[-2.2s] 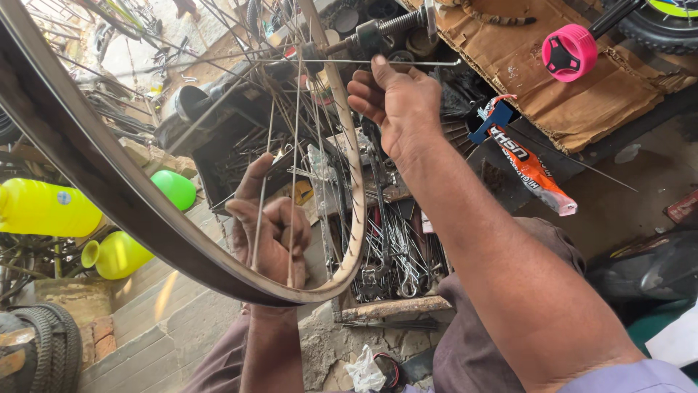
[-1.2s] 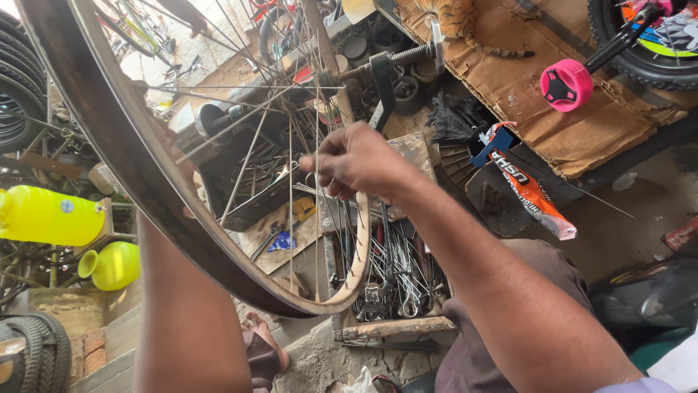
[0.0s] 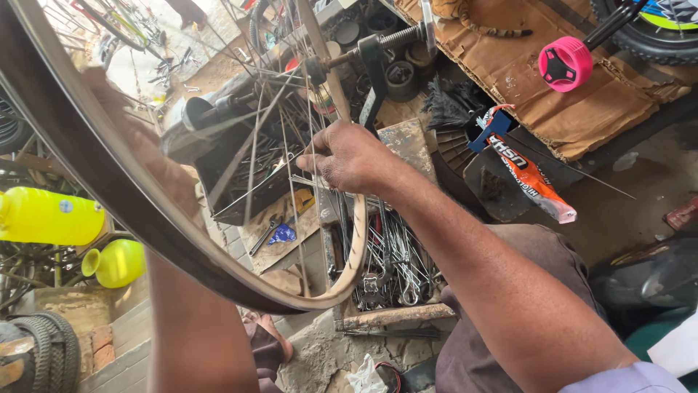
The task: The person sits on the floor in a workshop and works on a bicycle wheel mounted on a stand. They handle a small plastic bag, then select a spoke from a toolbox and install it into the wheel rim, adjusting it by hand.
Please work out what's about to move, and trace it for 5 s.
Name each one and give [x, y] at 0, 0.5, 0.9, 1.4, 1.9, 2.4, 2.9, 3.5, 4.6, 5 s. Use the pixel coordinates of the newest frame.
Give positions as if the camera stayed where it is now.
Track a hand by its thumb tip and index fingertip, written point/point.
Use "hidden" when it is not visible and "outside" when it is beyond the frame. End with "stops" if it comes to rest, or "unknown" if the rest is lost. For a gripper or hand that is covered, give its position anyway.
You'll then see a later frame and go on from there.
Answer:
spoked bicycle wheel: [267, 82] [265, 76] [275, 74] [270, 72] [270, 81] [268, 93] [262, 94] [256, 89] [254, 89] [260, 88]
shiny metal spoke: [224, 120] [259, 91] [259, 126] [278, 134] [292, 151] [309, 173] [317, 172] [309, 165] [308, 167] [315, 167]
left hand: [118, 89]/[112, 92] [229, 111]/[208, 90] [231, 118]/[232, 122] [252, 181]/[239, 199] [290, 244]/[295, 240] [332, 227]/[356, 211] [336, 234]/[350, 232] [318, 236]/[339, 224] [297, 224]/[320, 229] [303, 224]/[326, 222]
right hand: [300, 167]/[311, 167] [340, 144]/[328, 126] [321, 129]/[330, 148] [317, 156]/[331, 154] [315, 147]/[310, 148] [317, 167]/[309, 146] [333, 258]/[349, 252] [321, 261]/[326, 232] [328, 248]/[336, 244] [328, 246]/[333, 249]

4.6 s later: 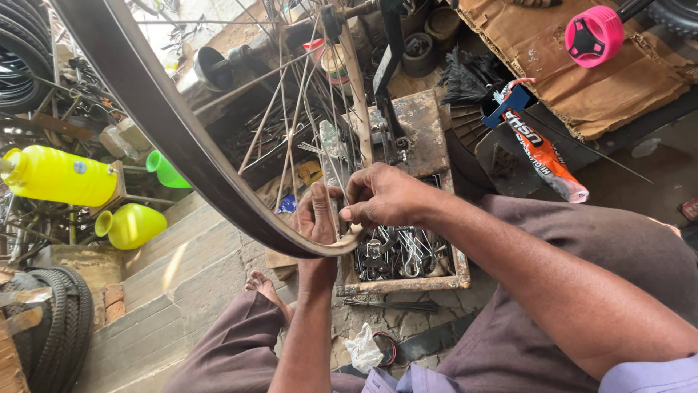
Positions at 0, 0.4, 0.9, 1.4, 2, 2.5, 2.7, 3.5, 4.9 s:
shiny metal spoke: [333, 131] [340, 131] [332, 125] [310, 119] [312, 105] [320, 121] [331, 131] [336, 120] [339, 133]
left hand: [318, 188]/[339, 196] [324, 188]/[345, 190] [325, 173]/[330, 193] [309, 137]/[299, 105] [312, 142]/[314, 92] [302, 157]/[322, 156] [313, 168]/[331, 167] [342, 171]/[342, 215] [360, 185]/[360, 196]
right hand: [346, 216]/[354, 213] [346, 214]/[351, 218] [343, 217]/[349, 221] [343, 208]/[346, 205] [347, 205]/[345, 204] [346, 141]/[357, 155] [331, 121]/[334, 149] [341, 124]/[338, 146] [333, 125]/[343, 128]

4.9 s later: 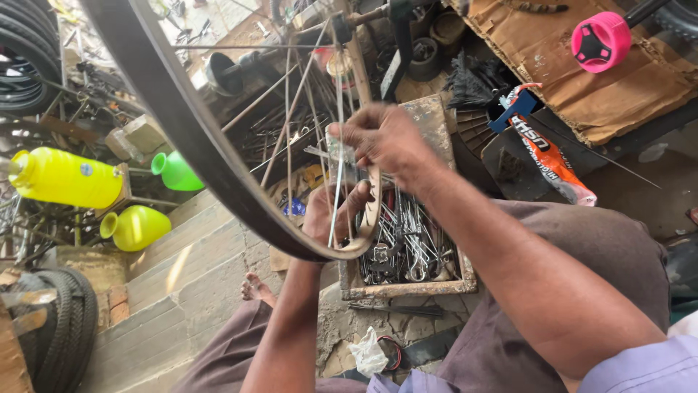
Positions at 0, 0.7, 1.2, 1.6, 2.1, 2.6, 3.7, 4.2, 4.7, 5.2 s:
spoked bicycle wheel: [297, 44] [305, 42] [310, 46] [314, 50] [305, 56] [304, 63] [307, 79] [306, 77] [305, 95] [297, 92]
shiny metal spoke: [340, 136] [352, 120] [351, 127] [356, 129] [357, 120] [363, 120] [368, 136] [362, 140] stops
left hand: [361, 188]/[362, 199] [274, 253]/[303, 244] [309, 248]/[317, 246] [292, 241]/[309, 253] [270, 218]/[287, 229] [264, 210]/[285, 223] [291, 217]/[299, 209] [318, 251]/[327, 251] [328, 257]/[339, 247] [323, 259]/[338, 242]
right hand: [335, 129]/[345, 132] [352, 124]/[356, 108] [360, 113]/[351, 132] [355, 121]/[355, 132] [358, 123]/[369, 119] [361, 162]/[367, 107] [367, 149]/[362, 151] [363, 147]/[367, 171] [379, 159]/[375, 187] [377, 159]/[373, 191]

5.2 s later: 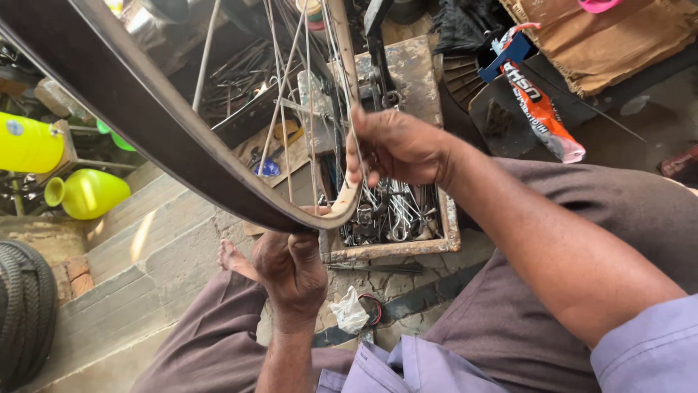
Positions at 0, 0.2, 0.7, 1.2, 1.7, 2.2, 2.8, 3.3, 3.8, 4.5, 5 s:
spoked bicycle wheel: [262, 16] [277, 16] [272, 5] [272, 7] [261, 8] [271, 9] [296, 93] stops
shiny metal spoke: [347, 93] [353, 93] [345, 88] [324, 88] [339, 83] [335, 86] [339, 83] stops
small metal spoke nipple: hidden hidden hidden hidden hidden hidden hidden [340, 253] [334, 261] [329, 271] [383, 258]
left hand: [307, 233]/[323, 211] [313, 233]/[326, 211] [308, 234]/[323, 212] [304, 232]/[317, 212] [302, 235]/[312, 210] [308, 237]/[315, 209] [262, 228]/[316, 203] [271, 243]/[328, 212] [260, 256]/[325, 216] [273, 258]/[325, 229] [271, 250]/[323, 225]
right hand: [364, 111]/[360, 149] [363, 100]/[363, 146] [341, 115]/[339, 142] [317, 107]/[308, 139] [326, 108]/[325, 139] [327, 116]/[329, 142] [385, 208]/[377, 202] [366, 246]/[353, 236] [361, 239]/[358, 237] [390, 246]/[379, 239] [396, 250]/[381, 250]

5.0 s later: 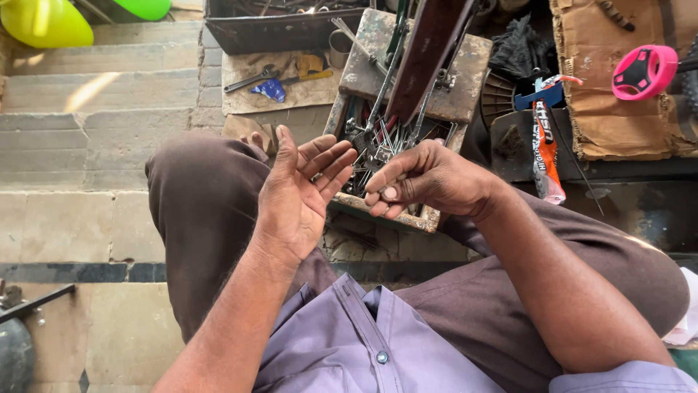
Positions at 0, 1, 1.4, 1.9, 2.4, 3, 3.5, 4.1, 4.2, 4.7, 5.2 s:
spoked bicycle wheel: [431, 33] [431, 33] [431, 33] [431, 33] outside outside outside outside outside outside outside
shiny metal spoke: [427, 10] [427, 10] [427, 10] [427, 10] [427, 10] [427, 10] [427, 10] outside outside outside outside
small metal spoke nipple: [373, 195] hidden hidden hidden hidden [445, 92] [455, 88] hidden hidden hidden [504, 93]
left hand: [276, 132]/[329, 141] [316, 143]/[365, 136] [331, 141]/[374, 142] [346, 139]/[373, 150] [437, 59]/outside outside unknown
right hand: [390, 192]/[374, 188] [359, 190]/[361, 175] [378, 188]/[368, 177] [429, 190]/[428, 182] [475, 99]/[479, 98] [452, 89]/[451, 86] [458, 87]/[457, 85] [526, 131]/[514, 134] [532, 178]/[524, 173] [509, 207]/[499, 191] [513, 136]/[515, 99]

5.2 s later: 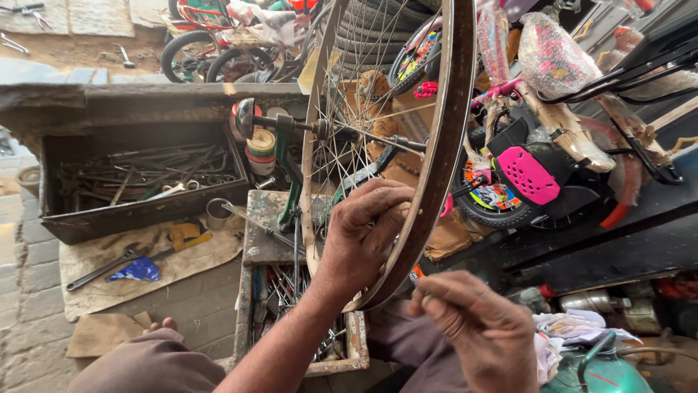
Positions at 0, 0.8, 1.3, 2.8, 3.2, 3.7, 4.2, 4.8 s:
spoked bicycle wheel: [371, 133] [360, 134] [347, 136] [343, 138] [341, 133] [346, 133] [356, 243] hidden
small metal spoke nipple: [413, 281] [428, 217] [425, 218] [434, 216] [437, 220] hidden hidden hidden
left hand: [411, 208]/[422, 198] [415, 213]/[423, 193] [416, 215]/[424, 195] [427, 216]/[436, 199] [423, 213]/[432, 198] [424, 204]/[429, 183] [415, 244]/[431, 235] [375, 242]/[386, 233]
right hand: [429, 306]/[421, 284] [437, 239]/[446, 215] [430, 228]/[441, 208] [437, 221]/[452, 201] [434, 230]/[445, 213] [458, 224]/[468, 220] [474, 276]/[473, 264] [488, 285]/[489, 277]

